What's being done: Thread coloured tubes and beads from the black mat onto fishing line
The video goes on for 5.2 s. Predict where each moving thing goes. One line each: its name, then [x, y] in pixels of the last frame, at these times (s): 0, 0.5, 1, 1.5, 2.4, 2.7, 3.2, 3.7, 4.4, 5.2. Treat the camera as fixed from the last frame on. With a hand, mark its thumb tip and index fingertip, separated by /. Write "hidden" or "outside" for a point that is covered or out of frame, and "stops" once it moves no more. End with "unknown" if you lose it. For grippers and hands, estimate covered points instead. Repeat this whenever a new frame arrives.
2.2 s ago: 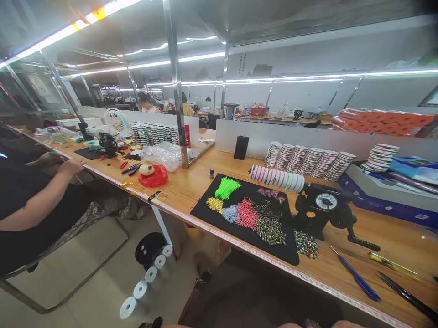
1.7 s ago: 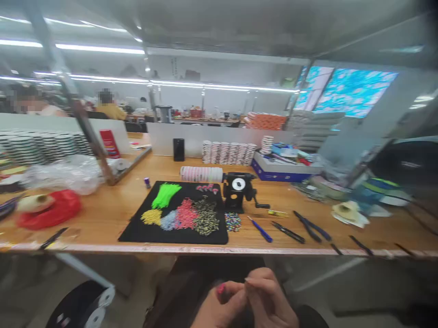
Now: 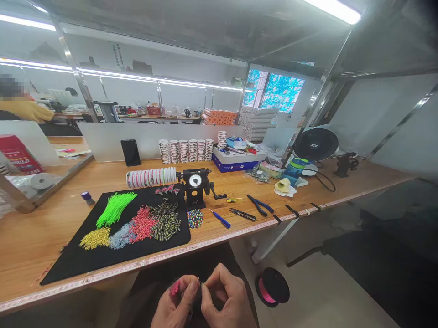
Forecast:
bunch of pink stopper beads on wire loops: [175, 288] [170, 292] [168, 291] [181, 280] [180, 286] [184, 286] [177, 287] [172, 288] [180, 281] [180, 286]
left hand: [198, 279]/[197, 299] [197, 282]/[195, 291] [195, 280]/[190, 295] [192, 280]/[191, 293] [196, 286]/[186, 304] [198, 287]/[190, 305] [197, 285]/[191, 300] [197, 286]/[191, 298] [195, 281]/[192, 293] [191, 289]/[184, 305]
right hand: [201, 288]/[210, 297] [197, 279]/[200, 287] [198, 288]/[193, 284] [202, 270]/[203, 278] [196, 289]/[193, 292] [198, 283]/[199, 292] [203, 292]/[198, 293] [200, 293]/[196, 285] [201, 270]/[205, 280] [199, 276]/[198, 286]

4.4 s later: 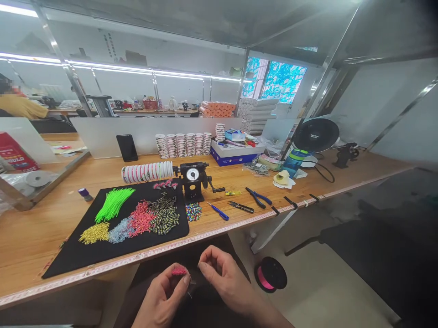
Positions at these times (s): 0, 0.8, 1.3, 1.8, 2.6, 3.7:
bunch of pink stopper beads on wire loops: [179, 272] [179, 276] [183, 278] [177, 273] [182, 262] [182, 274]
thin fishing line: [197, 268] [195, 272] [194, 285] [191, 273] [202, 264] [199, 268]
left hand: [193, 272]/[191, 283] [190, 279]/[184, 294] [194, 281]/[190, 293] [195, 273]/[190, 287] [195, 265]/[194, 266] [198, 278]/[189, 290]
right hand: [198, 261]/[203, 270] [197, 267]/[197, 276] [194, 282]/[193, 288] [197, 280]/[190, 278] [204, 266]/[204, 272] [202, 267]/[199, 273]

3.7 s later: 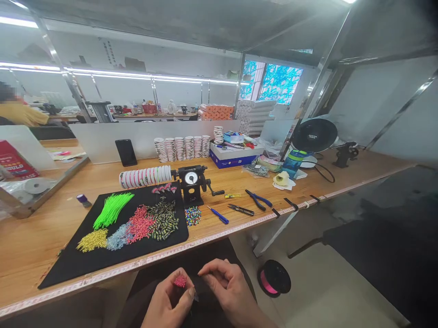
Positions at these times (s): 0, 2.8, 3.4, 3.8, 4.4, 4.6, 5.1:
bunch of pink stopper beads on wire loops: [180, 282] hidden [183, 286] [184, 286] [162, 275] [174, 278] [145, 276]
thin fishing line: [198, 275] [199, 283] [201, 279] [200, 288] [214, 264] [199, 280] [222, 309]
right hand: [201, 274]/[199, 280] [201, 285]/[199, 288] [200, 283]/[200, 281] [206, 289]/[205, 292] [216, 263]/[213, 265] [201, 282]/[198, 280] [221, 248]/[201, 280]

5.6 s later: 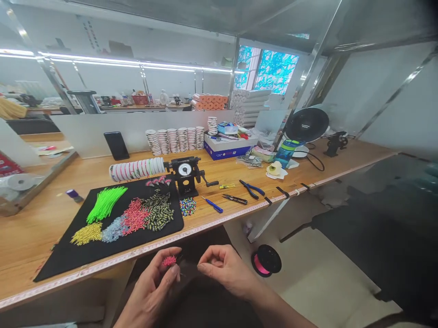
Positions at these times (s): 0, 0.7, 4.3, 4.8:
bunch of pink stopper beads on wire loops: [169, 261] [176, 271] hidden hidden
left hand: [181, 263]/[181, 256] [190, 269]/[183, 287] [146, 194]/[143, 196] [166, 191]/[163, 191]
right hand: [196, 266]/[199, 271] [196, 266]/[201, 269] [187, 233]/[195, 244] unknown

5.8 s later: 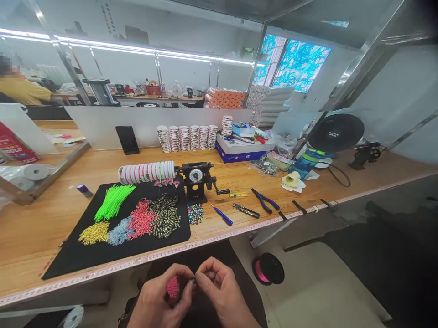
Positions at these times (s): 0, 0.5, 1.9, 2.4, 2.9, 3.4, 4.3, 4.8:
bunch of pink stopper beads on wire loops: [172, 287] [168, 277] [167, 285] [162, 286] [182, 276] [181, 281] [187, 288] [182, 291]
thin fishing line: [196, 276] [199, 291] [195, 285] [192, 288] [205, 278] [200, 277] [197, 289] [200, 277]
left hand: [192, 281]/[191, 283] [188, 269]/[191, 276] [192, 281]/[192, 288] [185, 276]/[183, 292] [192, 277]/[193, 285] [195, 282]/[189, 298] [202, 289]/[189, 304] [201, 286]/[197, 295]
right hand: [195, 275]/[198, 282] [198, 292]/[208, 300] [195, 284]/[197, 296] [191, 290]/[193, 287] [208, 273]/[209, 281] [204, 275]/[200, 279] [198, 287]/[196, 295] [204, 272]/[201, 278]

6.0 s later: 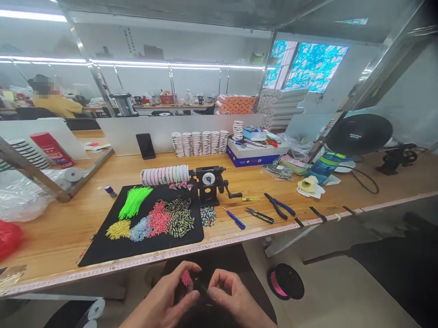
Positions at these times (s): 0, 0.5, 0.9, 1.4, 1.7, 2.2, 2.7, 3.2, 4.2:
bunch of pink stopper beads on wire loops: [186, 278] [170, 207] hidden hidden hidden hidden hidden hidden hidden
thin fishing line: [207, 291] [209, 278] hidden hidden hidden hidden [211, 291] [209, 296] [208, 295]
small pale blue tube: hidden hidden hidden hidden hidden hidden [189, 271] [205, 285] [204, 287]
left hand: [200, 286]/[198, 288] [178, 207]/[175, 202] [142, 231]/[140, 236] [140, 239]/[140, 242] [136, 238]/[136, 241] [139, 236]/[139, 240] [188, 269]/[189, 268] [206, 283]/[208, 284] [204, 284]/[204, 288]
right hand: [209, 289]/[213, 295] [211, 276]/[213, 285] [207, 286]/[211, 291] [207, 291]/[212, 296] [209, 289]/[214, 294] [210, 289]/[216, 296] [207, 290]/[218, 298] [205, 298]/[217, 305] [206, 298]/[215, 305]

